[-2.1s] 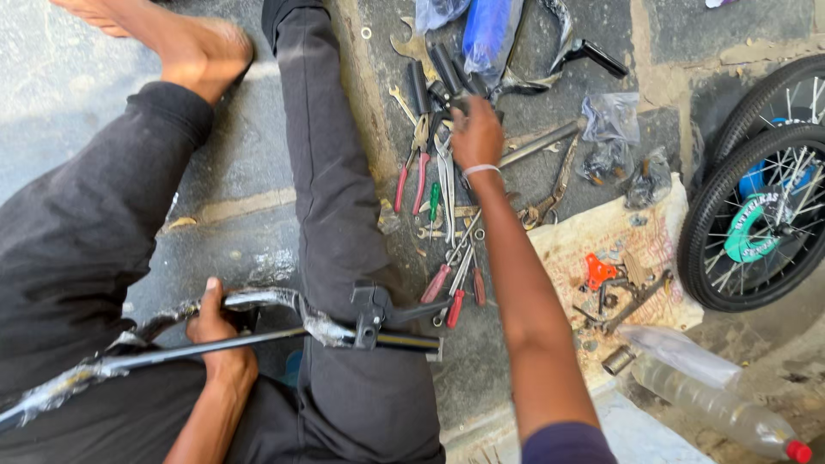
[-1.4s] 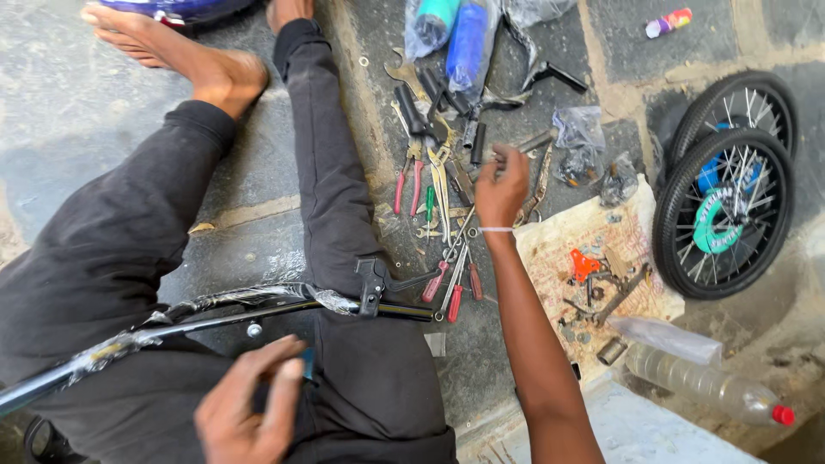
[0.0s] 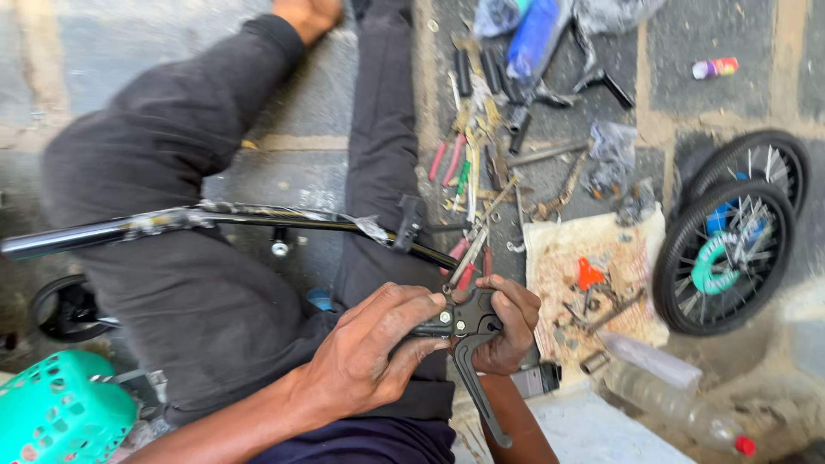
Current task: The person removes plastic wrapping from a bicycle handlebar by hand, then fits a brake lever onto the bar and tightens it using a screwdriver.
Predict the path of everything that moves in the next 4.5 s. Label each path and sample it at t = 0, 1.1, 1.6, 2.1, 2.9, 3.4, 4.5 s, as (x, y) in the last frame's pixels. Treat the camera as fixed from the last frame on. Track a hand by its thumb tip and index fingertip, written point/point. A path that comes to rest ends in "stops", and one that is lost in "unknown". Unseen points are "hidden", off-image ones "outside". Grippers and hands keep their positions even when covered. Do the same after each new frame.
black bicycle handlebar: (264, 217) (279, 235) (280, 236) (287, 234) (284, 232) (272, 233) (273, 176)
black brake lever: (470, 325) outside outside outside outside outside hidden
black brake lever: (410, 222) (403, 220) (404, 218) (406, 214) (407, 211) (400, 211) (362, 172)
left hand: (444, 349)/(437, 300) outside outside outside outside outside (266, 174)/(215, 182)
right hand: (440, 319)/(499, 294) (126, 264)/(121, 224) (131, 263)/(127, 225) (141, 259)/(134, 224) (141, 260)/(133, 223) (135, 259)/(134, 220) (444, 194)/(449, 194)

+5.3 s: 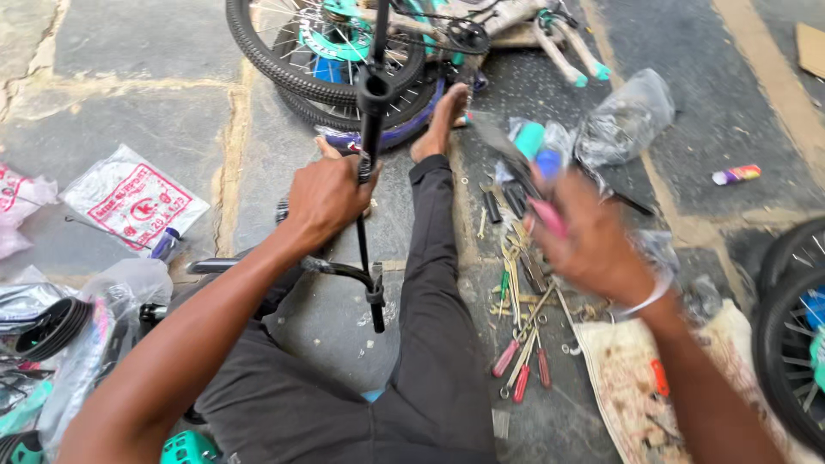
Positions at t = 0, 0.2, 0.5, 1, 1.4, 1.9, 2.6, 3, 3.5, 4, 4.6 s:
black bicycle handlebar: (362, 232) (374, 251) (369, 263) (362, 270) (358, 276) (375, 272) (326, 233) (375, 178) (394, 242) (413, 250) (435, 239)
black brake lever: (375, 75) (402, 97) (418, 131) (413, 151) (419, 185) (446, 182) (253, 131) (114, 139) (202, 229) (189, 224) (234, 202)
black brake lever: (375, 284) (384, 299) (371, 300) (362, 308) (352, 309) (363, 296) (379, 277) (519, 170) (607, 216) (616, 247) (651, 235)
pink-handled pliers: (526, 187) (556, 111) (518, 153) (504, 171) (492, 185) (479, 202) (532, 353) (528, 390) stops
left hand: (376, 170)/(349, 185) (390, 188)/(374, 194) (384, 215)/(369, 209) (380, 223)/(367, 218) (382, 236)/(373, 226) (397, 243)/(386, 234) (324, 186)/(299, 203) (283, 128)/(291, 150) (165, 219)/(212, 205) (151, 223)/(204, 205) (229, 196)/(249, 190)
right hand: (539, 215)/(550, 176) (521, 132)/(529, 110) (519, 178)/(508, 156) (525, 183)/(519, 145) (568, 182)/(574, 182) (516, 224)/(507, 192) (526, 342)/(554, 331) (403, 219)/(405, 214) (473, 214)/(465, 226) (458, 232)/(441, 239) (492, 233)/(477, 247)

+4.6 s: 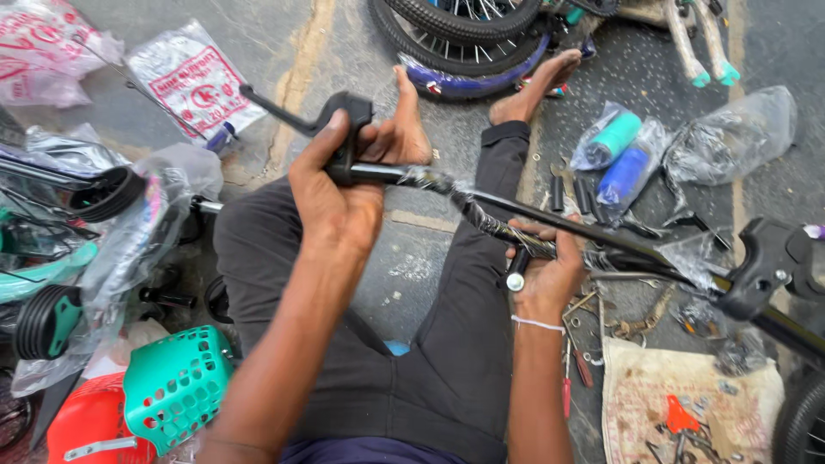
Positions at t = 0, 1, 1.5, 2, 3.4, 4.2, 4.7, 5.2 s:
black bicycle handlebar: (528, 213) (516, 222) (395, 261) (392, 256) (429, 237) (387, 259) (381, 262) (380, 262)
black brake lever: (339, 122) (407, 118) (302, 217) hidden hidden (317, 225) (311, 225) (306, 224)
black brake lever: (771, 264) (718, 286) (508, 275) (478, 293) (516, 268) (486, 286) (487, 290) (494, 292)
black ribbed rubber grip: (606, 246) (606, 246) (606, 246) (606, 246) (557, 346) (534, 358) (517, 329) (519, 319)
left hand: (338, 115)/(354, 113) (400, 129)/(416, 132) (285, 224)/(303, 227) (354, 269)/(351, 253) (545, 350)/(548, 297) (454, 301)/(434, 286) (456, 304)/(436, 289) (461, 303)/(444, 279)
right hand: (570, 220)/(549, 231) (547, 231)/(538, 225) (436, 271)/(445, 257) (574, 347)/(570, 347) (551, 348)/(566, 330) (523, 357)/(522, 350) (500, 330)/(504, 319) (592, 291)/(588, 290)

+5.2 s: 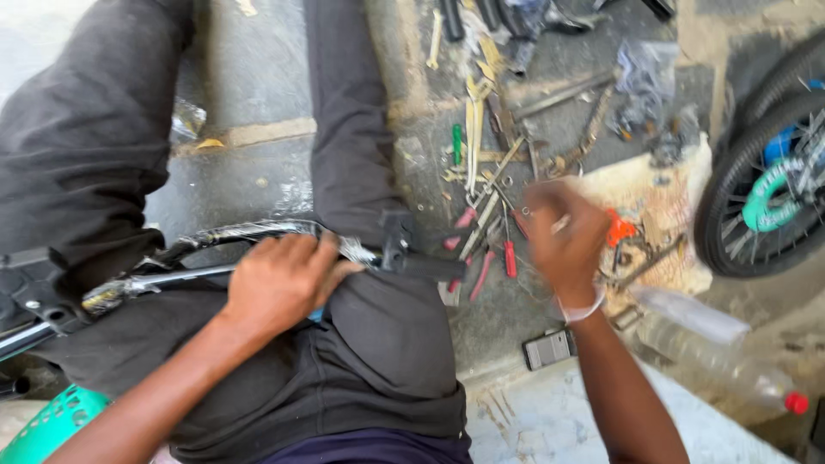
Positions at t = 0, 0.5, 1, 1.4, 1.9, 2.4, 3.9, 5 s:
black bicycle handlebar: (213, 271) (214, 266) (185, 274) (210, 264) (213, 265) (215, 255) (248, 126) (145, 73)
black brake lever: (32, 286) (43, 277) outside outside (3, 277) outside hidden hidden
black brake lever: (397, 238) (405, 234) (340, 247) (330, 252) (332, 250) (340, 244) hidden hidden
black ribbed rubber grip: (436, 268) (437, 259) (365, 288) (352, 306) (356, 303) (361, 295) (463, 327) (211, 184)
black ribbed rubber grip: (452, 19) (458, 29) (223, 391) outside outside outside hidden hidden
left hand: (359, 266)/(325, 243) (364, 256)/(327, 223) (257, 387)/(226, 323) outside outside outside (115, 15)/outside (89, 25)/(84, 19)
right hand: (524, 191)/(519, 188) (453, 49)/(462, 47) (274, 352)/(277, 328) (62, 321)/(48, 277) (73, 310)/(68, 275) (73, 304)/(62, 273) outside/(218, 84) unknown

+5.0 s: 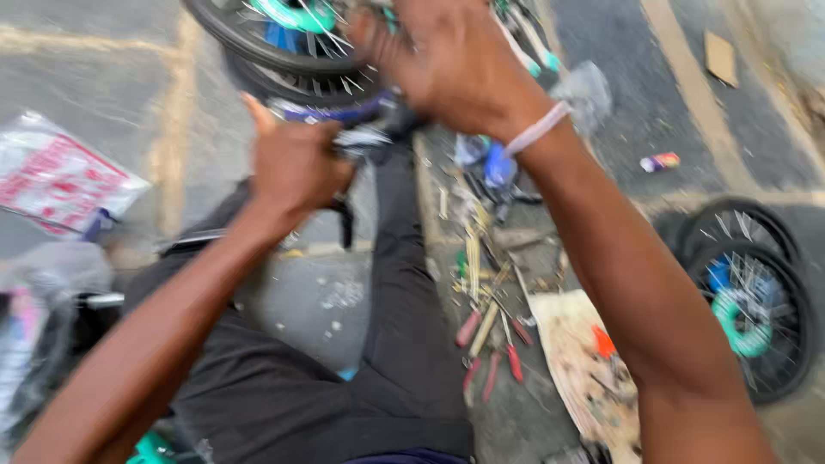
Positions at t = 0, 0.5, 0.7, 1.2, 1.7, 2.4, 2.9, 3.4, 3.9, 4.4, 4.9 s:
black bicycle handlebar: (329, 174) (277, 136) (285, 146) (306, 173) (346, 206) (303, 183) (311, 180) (332, 213) (338, 241) (335, 245) (336, 248)
black brake lever: hidden hidden hidden (306, 66) (399, 136) (275, 123) (231, 151) (192, 176) (244, 211) (235, 224) (238, 222)
black brake lever: hidden (374, 166) hidden hidden hidden (365, 193) (510, 177) (452, 200) (441, 234) (437, 233) (438, 242)
pink-handled pliers: (483, 371) (483, 371) (483, 371) (538, 342) (672, 238) (562, 294) (520, 401) hidden hidden hidden hidden
black ribbed rubber grip: (346, 226) (394, 188) (384, 191) (354, 202) (365, 209) (381, 221) (551, 242) (465, 231) (457, 260) (448, 256) (449, 263)
black ribbed rubber grip: hidden hidden hidden (308, 78) (435, 167) (253, 134) (198, 179) (148, 221) (206, 247) (202, 264) (200, 260)
left hand: (323, 151)/(321, 149) (259, 170)/(243, 155) unknown

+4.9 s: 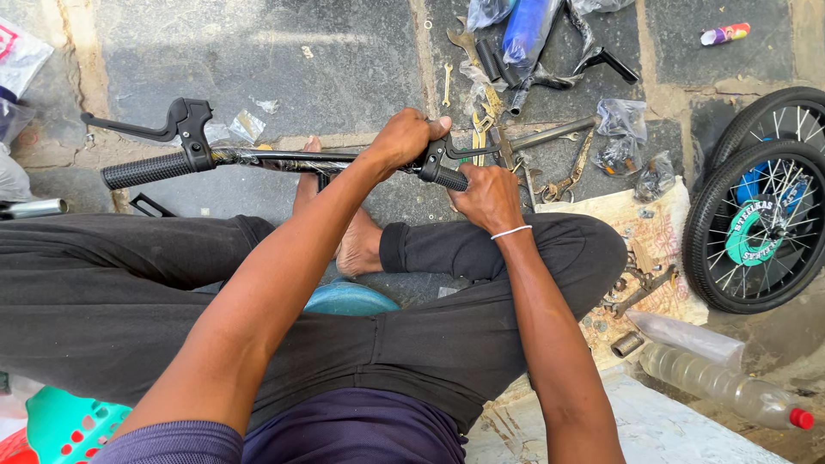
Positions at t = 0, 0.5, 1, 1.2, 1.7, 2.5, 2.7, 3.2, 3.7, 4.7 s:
black bicycle handlebar: (316, 157) (322, 153) (315, 152) (327, 152) (340, 158) (331, 154) (332, 159) (335, 151) (323, 114) (343, 166)
black brake lever: (188, 122) (189, 120) (186, 122) (197, 109) (208, 144) (173, 117) (200, 121) (209, 114) (192, 59) (289, 182)
black brake lever: (437, 152) (445, 137) (444, 125) (449, 133) (455, 144) (449, 144) (445, 140) (453, 135) (430, 107) (419, 141)
black ribbed rubber grip: (449, 178) (460, 171) (458, 162) (464, 168) (467, 176) (461, 176) (458, 176) (468, 172) (448, 142) (427, 160)
black ribbed rubber grip: (146, 170) (150, 172) (148, 173) (182, 162) (184, 175) (147, 165) (158, 171) (168, 163) (132, 125) (244, 217)
left hand: (450, 124)/(426, 150) (222, 167)/(234, 167) (193, 155)/(210, 172) (231, 95)/(197, 87) (254, 133)/(233, 143) (237, 99)/(225, 115) (361, 147)/(348, 138) (263, 187)/(269, 187) (180, 87)/(198, 102) (286, 226)/(280, 209)
right hand: (450, 187)/(461, 181) (459, 179)/(468, 166) (460, 170)/(472, 163) (465, 179)/(475, 167) (465, 179)/(477, 178) (461, 184)/(471, 181) (458, 181)/(470, 177) (465, 178)/(477, 174) (574, 165)/(595, 145) (547, 268)/(555, 262)

